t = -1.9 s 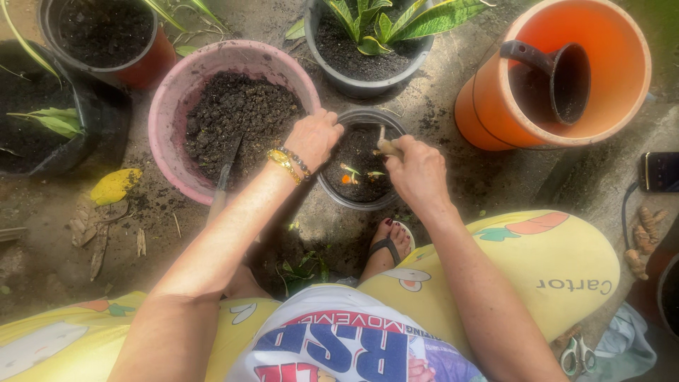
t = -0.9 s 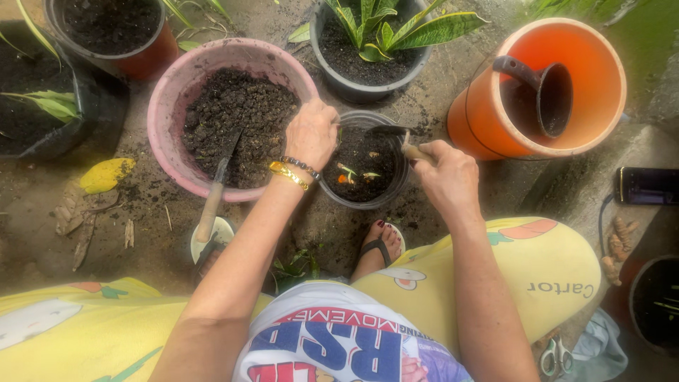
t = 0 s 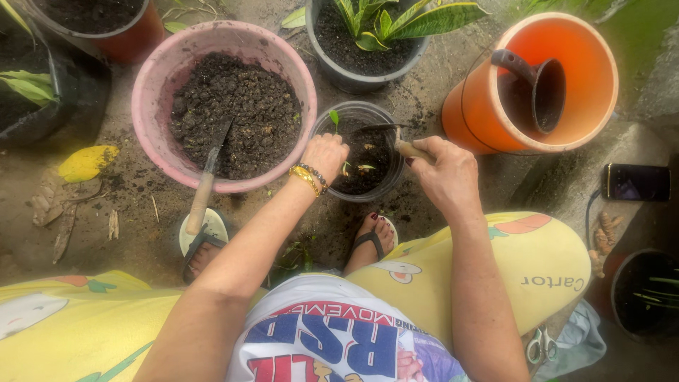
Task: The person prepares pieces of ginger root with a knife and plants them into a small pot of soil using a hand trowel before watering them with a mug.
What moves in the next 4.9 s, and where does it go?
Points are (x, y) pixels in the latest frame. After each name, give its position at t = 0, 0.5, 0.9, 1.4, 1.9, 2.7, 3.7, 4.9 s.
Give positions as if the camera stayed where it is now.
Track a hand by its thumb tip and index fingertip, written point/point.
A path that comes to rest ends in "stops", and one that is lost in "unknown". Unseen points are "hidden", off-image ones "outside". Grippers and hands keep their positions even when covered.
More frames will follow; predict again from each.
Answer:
small hand hoe with wooden handle: (402, 146) (410, 145) (425, 155) (386, 203) (311, 162) (299, 190) stops
black plastic mug with long handle: (543, 93) (543, 93) (543, 93) (543, 93) (543, 93) (555, 71) (540, 95) (433, 111)
left hand: (338, 158)/(338, 156) (335, 156)/(338, 154) (333, 145)/(335, 144) (323, 150)/(325, 152) (249, 42)/(236, 44) (301, 74)/(293, 75) (339, 123)/(329, 119) (363, 135)/(361, 135)
right hand: (413, 159)/(418, 141) (419, 160)/(423, 142) (435, 178)/(442, 156) (399, 216)/(399, 202) (334, 190)/(327, 168) (567, 53)/(553, 47) (532, 129)/(537, 128) (476, 179)/(476, 152)

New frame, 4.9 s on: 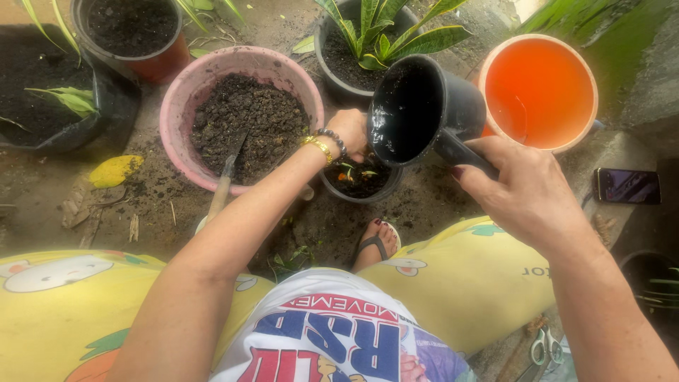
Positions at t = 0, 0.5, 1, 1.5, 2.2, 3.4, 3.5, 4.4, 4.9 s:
black plastic mug with long handle: (426, 110) (429, 102) (452, 121) (465, 110) (431, 122) (452, 102) (438, 105) (471, 115) (465, 117)
left hand: (366, 144)/(365, 144) (348, 128)/(347, 130) (392, 162)/(385, 160) (382, 129)/(394, 124) (365, 149)/(371, 148) (360, 115)/(372, 109) (346, 118)/(356, 115) (389, 135)/(398, 135) (401, 136)/(408, 130)
right hand: (468, 172)/(467, 150) (488, 157)/(482, 135) (503, 181)/(497, 160) (513, 170)/(512, 147) (472, 183)/(470, 160) (490, 162)/(486, 137) (478, 166)/(476, 145) (510, 174)/(507, 150) (502, 178)/(500, 154)

